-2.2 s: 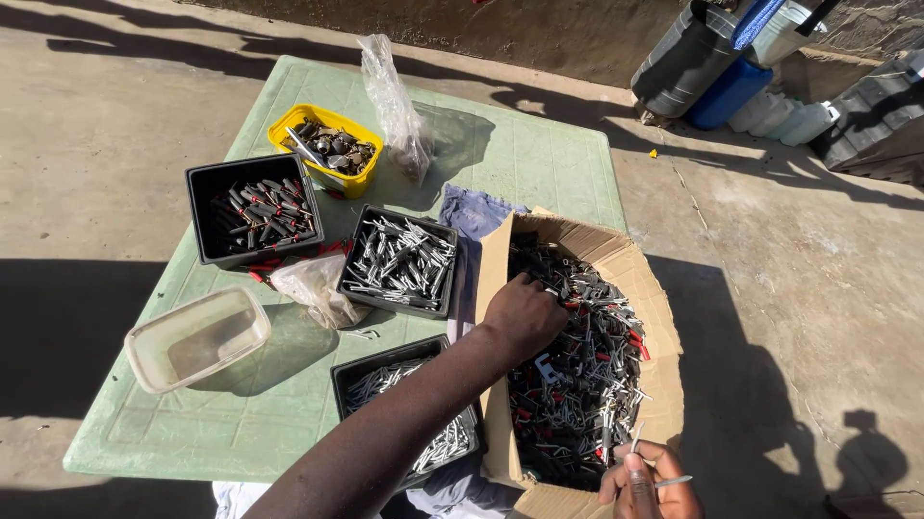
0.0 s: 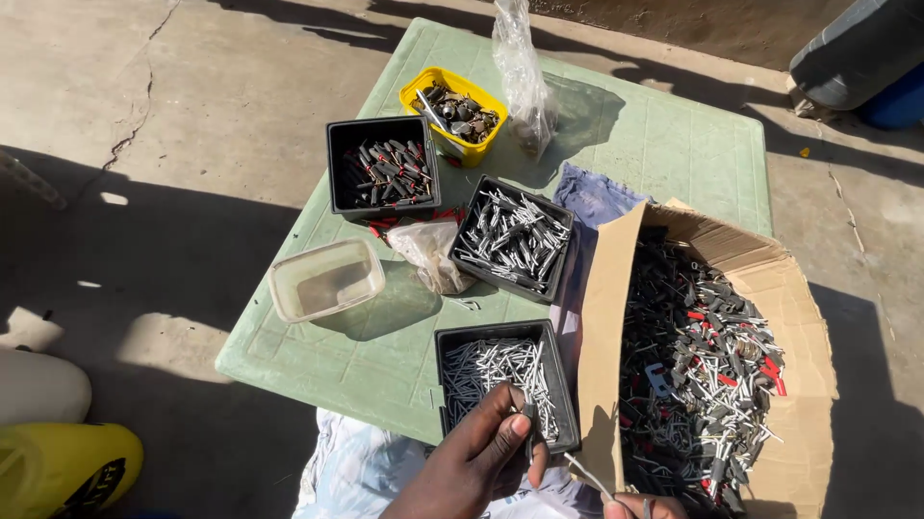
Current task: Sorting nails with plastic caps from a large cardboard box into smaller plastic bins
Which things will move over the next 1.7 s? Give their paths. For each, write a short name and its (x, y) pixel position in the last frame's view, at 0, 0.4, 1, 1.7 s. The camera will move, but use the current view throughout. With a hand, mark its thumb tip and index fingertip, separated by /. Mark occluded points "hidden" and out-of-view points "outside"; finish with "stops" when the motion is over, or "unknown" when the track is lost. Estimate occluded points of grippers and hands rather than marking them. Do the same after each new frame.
nail with black plastic cap: (528, 424) (492, 419) (521, 456) (527, 469)
left hand: (534, 416)/(546, 430) (486, 424)/(507, 443) (489, 470)/(505, 459) (480, 478)/(505, 452)

